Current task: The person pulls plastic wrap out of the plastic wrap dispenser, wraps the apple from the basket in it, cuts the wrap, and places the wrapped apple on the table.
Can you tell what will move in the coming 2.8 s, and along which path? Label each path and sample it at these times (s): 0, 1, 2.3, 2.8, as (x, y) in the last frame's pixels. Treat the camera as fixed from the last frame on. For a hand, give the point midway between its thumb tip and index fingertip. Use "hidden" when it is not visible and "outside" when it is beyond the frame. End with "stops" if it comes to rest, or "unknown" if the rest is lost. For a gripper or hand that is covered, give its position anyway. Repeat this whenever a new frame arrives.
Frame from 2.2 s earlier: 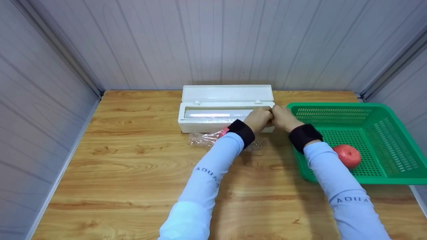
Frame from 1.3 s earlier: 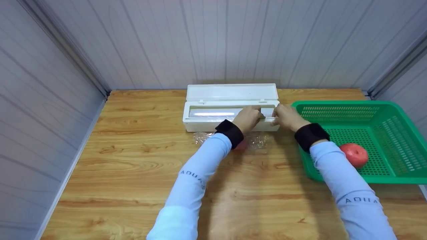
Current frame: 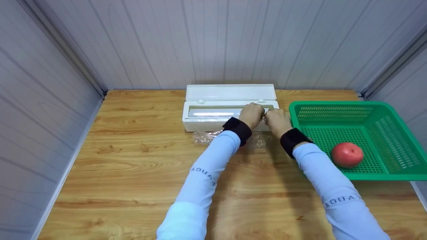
left hand: (258, 115) (242, 116) (221, 117) (211, 116)

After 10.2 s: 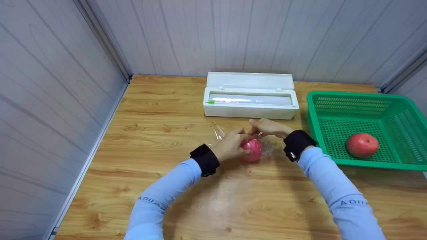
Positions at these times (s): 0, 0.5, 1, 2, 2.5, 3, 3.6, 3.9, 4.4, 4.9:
pinkish-red apple: (251, 149) (250, 148) (249, 149) (253, 136) (266, 127) (270, 128) (273, 127) (269, 127) (265, 129) (266, 133)
clear plastic wrap sheet: (248, 145) (249, 145) (248, 145) (251, 137) (256, 129) (256, 127) (256, 127) (253, 125) (252, 128) (250, 130)
left hand: (250, 144) (247, 142) (247, 143) (248, 133) (226, 132) (223, 125) (227, 138) (220, 126) (220, 117) (218, 118)
right hand: (247, 128) (247, 141) (249, 142) (254, 130) (268, 121) (271, 122) (272, 120) (270, 120) (266, 123) (266, 128)

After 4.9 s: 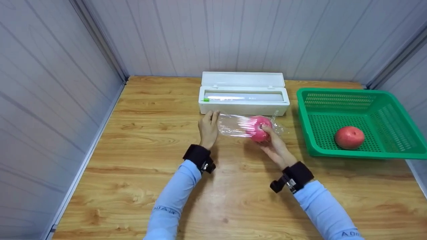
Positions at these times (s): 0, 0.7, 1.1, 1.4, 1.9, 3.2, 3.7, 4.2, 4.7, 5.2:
pinkish-red apple: (260, 129) (251, 130) (243, 130) (247, 129) (250, 128) (244, 137) (241, 139) (235, 141) (230, 143) (223, 148)
clear plastic wrap sheet: (244, 126) (243, 129) (246, 128) (250, 128) (255, 126) (251, 134) (248, 136) (244, 138) (239, 140) (235, 146)
left hand: (214, 115) (214, 119) (231, 121) (238, 133) (234, 121) (242, 132) (239, 132) (232, 132) (226, 133) (219, 137)
right hand: (260, 124) (255, 123) (246, 122) (250, 121) (253, 122) (244, 130) (245, 132) (260, 128) (256, 136) (253, 132)

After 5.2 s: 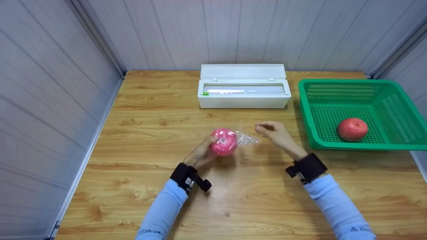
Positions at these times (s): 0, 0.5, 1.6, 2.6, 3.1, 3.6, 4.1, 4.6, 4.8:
pinkish-red apple: (223, 142) (227, 138) (226, 144) (229, 147) (229, 147) (230, 147) (229, 150) stops
clear plastic wrap sheet: (236, 140) (241, 135) (242, 140) (244, 143) (245, 141) (246, 141) (246, 148) (247, 151) (246, 147)
left hand: (219, 131) (223, 129) (223, 137) (225, 139) (227, 138) (228, 139) (225, 142) (229, 148) (226, 145)
right hand: (254, 125) (254, 122) (264, 132) (265, 136) (271, 129) (273, 130) (260, 148) (271, 134) (270, 129)

